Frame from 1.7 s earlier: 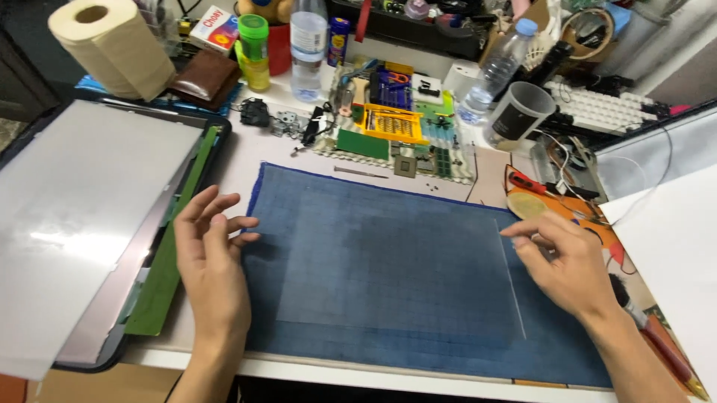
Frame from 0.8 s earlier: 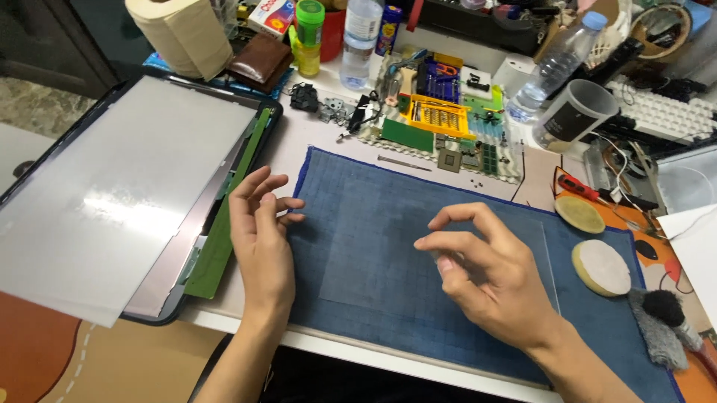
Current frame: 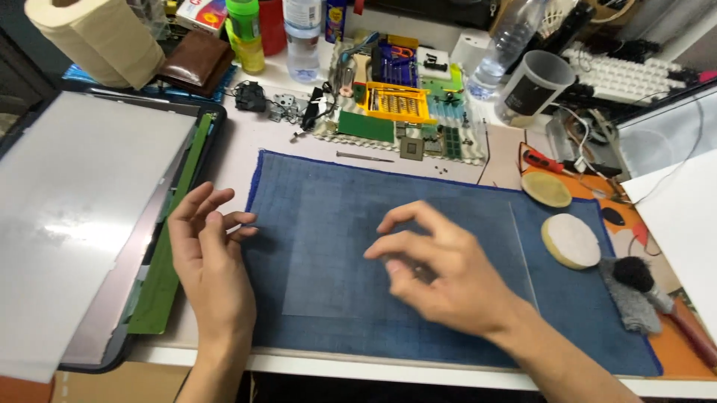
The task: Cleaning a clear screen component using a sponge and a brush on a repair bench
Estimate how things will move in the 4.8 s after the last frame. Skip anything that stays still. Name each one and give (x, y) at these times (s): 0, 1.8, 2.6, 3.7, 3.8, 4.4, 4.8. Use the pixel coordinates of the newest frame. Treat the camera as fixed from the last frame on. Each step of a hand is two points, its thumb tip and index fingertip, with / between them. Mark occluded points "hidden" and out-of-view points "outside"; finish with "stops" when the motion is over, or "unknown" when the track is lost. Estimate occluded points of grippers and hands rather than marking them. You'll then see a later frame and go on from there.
brush with red and yellow handle: (677, 310) (670, 319) (449, 193) (567, 171) (558, 163) (407, 202) (592, 206)
left hand: (210, 216)/(209, 188) (273, 226)/(256, 201) (300, 262)/(280, 215) (279, 226)/(285, 209) (279, 226)/(285, 210) (259, 219)/(266, 191) (265, 223)/(268, 196)
right hand: (391, 262)/(369, 261) (681, 341)/(684, 337) (433, 202)/(436, 196) (537, 170)/(569, 210) (525, 161)/(527, 188) (378, 205)/(384, 199) (541, 211)/(549, 207)

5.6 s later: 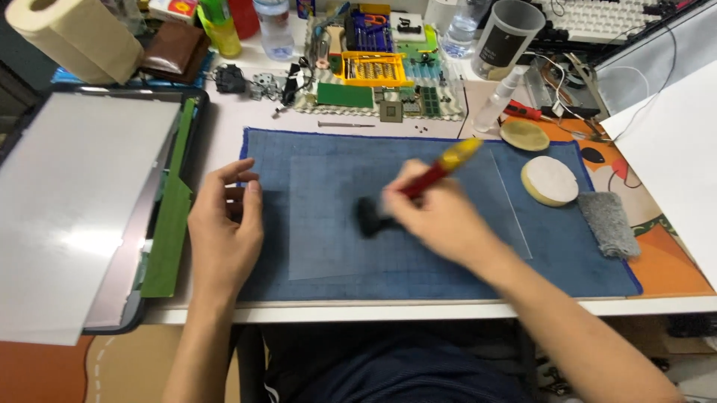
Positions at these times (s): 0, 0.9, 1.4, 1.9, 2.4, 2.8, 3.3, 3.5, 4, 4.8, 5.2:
brush with red and yellow handle: (417, 186) (342, 217) (614, 166) (363, 111) (310, 113) (311, 109) (309, 130) (308, 124) (311, 160) (320, 209) (317, 208)
left hand: (251, 185)/(251, 162) (252, 186)/(250, 164) (264, 190)/(264, 171) (251, 191)/(263, 168) (250, 184)/(251, 153) (254, 184)/(251, 157) (251, 182)/(250, 157) (250, 182)/(252, 158) stops
right hand: (392, 195)/(394, 192) (327, 227)/(336, 224) (560, 186)/(564, 182) (335, 131)/(337, 134) (296, 148)/(303, 154) (296, 142)/(304, 147) (293, 173)/(294, 179) (295, 161)/(298, 159) (287, 202)/(286, 202) (297, 243)/(290, 237) (298, 236)/(291, 231)

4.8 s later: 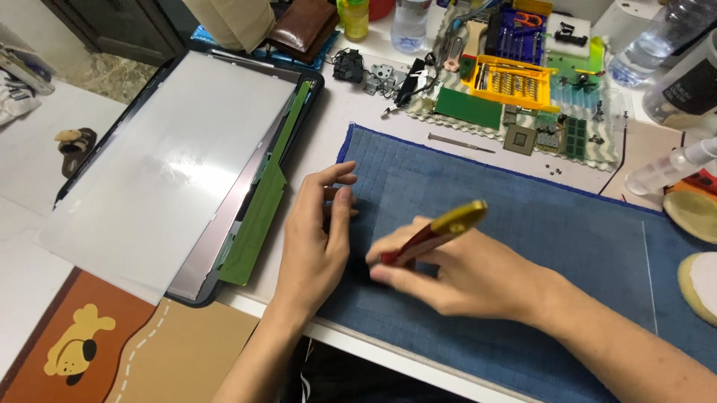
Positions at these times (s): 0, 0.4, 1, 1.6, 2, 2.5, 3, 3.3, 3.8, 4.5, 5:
brush with red and yellow handle: (416, 246) (413, 246) (431, 258) (459, 188) (471, 168) (458, 174) (473, 145) (481, 164) (532, 167) (530, 192) (538, 199)
left hand: (345, 192)/(352, 167) (343, 191)/(353, 170) (345, 192)/(353, 169) (349, 193)/(356, 170) (352, 194)/(358, 172) (358, 196)/(362, 175) (358, 198)/(364, 177) (358, 199)/(365, 180) (362, 200)/(369, 181) stops
right hand: (381, 277)/(374, 265) (385, 272)/(377, 261) (420, 295)/(430, 305) (434, 221)/(434, 216) (437, 198)/(433, 194) (429, 198)/(419, 192) (457, 182)/(471, 199) (457, 193)/(456, 201) (497, 188)/(497, 198) (511, 212)/(511, 233) (510, 219)/(515, 236)

